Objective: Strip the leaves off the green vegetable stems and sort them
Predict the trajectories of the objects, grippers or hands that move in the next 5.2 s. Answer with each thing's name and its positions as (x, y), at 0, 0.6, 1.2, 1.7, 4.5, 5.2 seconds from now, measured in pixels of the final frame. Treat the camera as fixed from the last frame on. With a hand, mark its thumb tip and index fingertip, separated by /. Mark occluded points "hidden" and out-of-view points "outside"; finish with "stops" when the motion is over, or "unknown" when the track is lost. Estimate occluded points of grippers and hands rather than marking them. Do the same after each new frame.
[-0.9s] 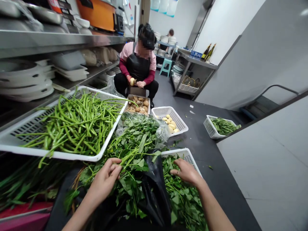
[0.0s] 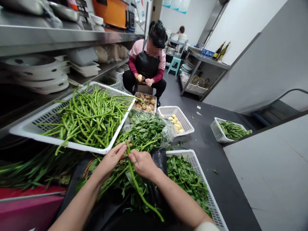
green vegetable stem: (135, 180) (122, 163) (115, 150) (81, 75) hidden hidden
left hand: (129, 146)/(131, 148) (120, 127)/(120, 130) (96, 115)/(96, 117) (85, 76)/(86, 78) unknown
right hand: (129, 155)/(131, 159) (125, 156)/(128, 153) (121, 173)/(123, 180) (89, 190)/(90, 177) (151, 145)/(154, 150) (171, 148)/(165, 134)

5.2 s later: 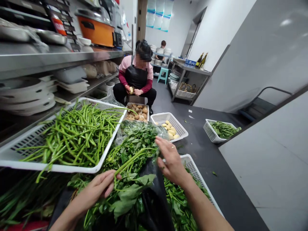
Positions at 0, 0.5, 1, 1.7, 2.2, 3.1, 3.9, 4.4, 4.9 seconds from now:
green vegetable stem: (123, 168) (128, 162) (119, 169) (121, 142) (91, 134) (71, 125) (78, 125) (52, 108) hidden
left hand: (117, 172)/(120, 181) (125, 168)/(122, 182) (121, 158)/(119, 170) (125, 140)/(123, 148) (94, 122)/(93, 133) (58, 99)/(62, 107) (68, 99)/(70, 109) (25, 84)/(39, 92) (124, 134)/(121, 133)
right hand: (160, 157)/(153, 143) (138, 155)/(132, 158) (122, 174)/(124, 177) (116, 163)/(114, 165) unknown

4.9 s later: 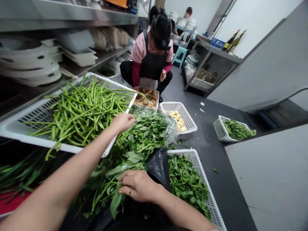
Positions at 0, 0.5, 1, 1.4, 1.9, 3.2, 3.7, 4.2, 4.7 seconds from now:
green vegetable stem: hidden (140, 136) (142, 151) (144, 156) (147, 161) (126, 146) (90, 138) (106, 138) (34, 18)
left hand: (135, 123)/(133, 122) (139, 140)/(138, 143) (138, 158)/(138, 157) (139, 157)/(139, 159) (149, 161)/(148, 165) (133, 130)/(128, 132) (41, 67)/(36, 72) (92, 95)/(86, 100) (39, 24)/(54, 28)
right hand: (114, 200)/(121, 196) (173, 160)/(169, 163) (162, 145)/(161, 147) (170, 147)/(165, 148) (189, 147)/(183, 149) (126, 154)/(123, 158) (128, 193)/(131, 184) (112, 153)/(112, 163) (128, 181)/(129, 177)

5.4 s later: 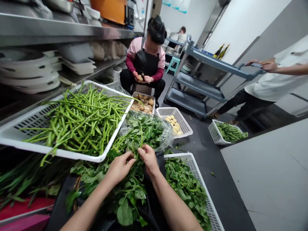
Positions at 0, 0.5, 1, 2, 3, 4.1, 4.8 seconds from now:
green vegetable stem: (137, 156) (131, 161) (131, 159) (133, 168) (128, 171) (95, 148) (59, 85)
left hand: (135, 158)/(136, 160) (129, 165)/(129, 166) (128, 168)/(128, 165) (134, 166)/(131, 169) (128, 160)/(129, 159) (59, 102)/(60, 104) (23, 59)/(33, 60)
right hand: (138, 148)/(140, 152) (158, 146)/(149, 146) (172, 147)/(170, 149) (142, 159)/(138, 161) (130, 160)/(138, 166) (120, 195)/(122, 202) (109, 175)/(109, 175)

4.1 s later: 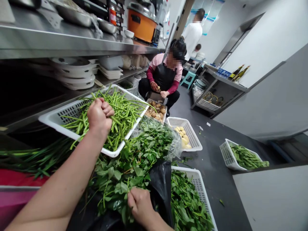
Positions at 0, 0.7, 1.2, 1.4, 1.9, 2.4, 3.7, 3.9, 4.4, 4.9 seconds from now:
green vegetable stem: (118, 141) (104, 87) hidden hidden hidden hidden hidden hidden hidden hidden
green vegetable stem: hidden hidden hidden hidden (139, 140) (135, 154) (136, 161) (138, 163) (143, 168) (139, 171)
left hand: (100, 100)/(103, 101) (88, 67)/(95, 68) (148, 132)/(145, 132) (144, 143)/(143, 143) (132, 150)/(130, 145) (115, 171)/(120, 161) (120, 171)/(128, 162) (129, 171)/(132, 165) (140, 174)/(141, 175) (146, 177)/(144, 187)
right hand: (128, 192)/(128, 200) (120, 170)/(120, 171) (134, 189)/(128, 179) (141, 193)/(136, 186) (158, 175)/(152, 165) (180, 153)/(176, 148) (155, 160)/(155, 165) (159, 156)/(158, 160) (188, 174)/(193, 158) (142, 168)/(140, 172)

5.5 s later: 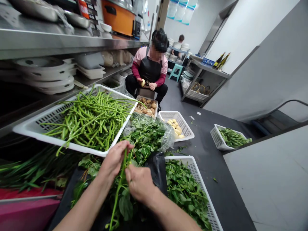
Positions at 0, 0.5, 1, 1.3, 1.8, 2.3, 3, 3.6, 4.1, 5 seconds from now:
green vegetable stem: (120, 180) (126, 149) (120, 160) (121, 158) (92, 79) hidden hidden hidden hidden hidden
green vegetable stem: hidden hidden hidden hidden hidden hidden (128, 149) (131, 147) (133, 155) (130, 167)
left hand: (130, 140)/(130, 145) (131, 133)/(129, 137) (116, 119)/(116, 125) (109, 119)/(109, 125) (95, 80)/(93, 77) unknown
right hand: (127, 171)/(127, 177) (125, 152)/(125, 148) (129, 156)/(127, 152) (119, 177)/(122, 185) (112, 191)/(110, 182) (141, 181)/(134, 174) (168, 138)/(165, 137) (170, 130)/(168, 136) (154, 141)/(155, 147) (139, 154)/(133, 158)

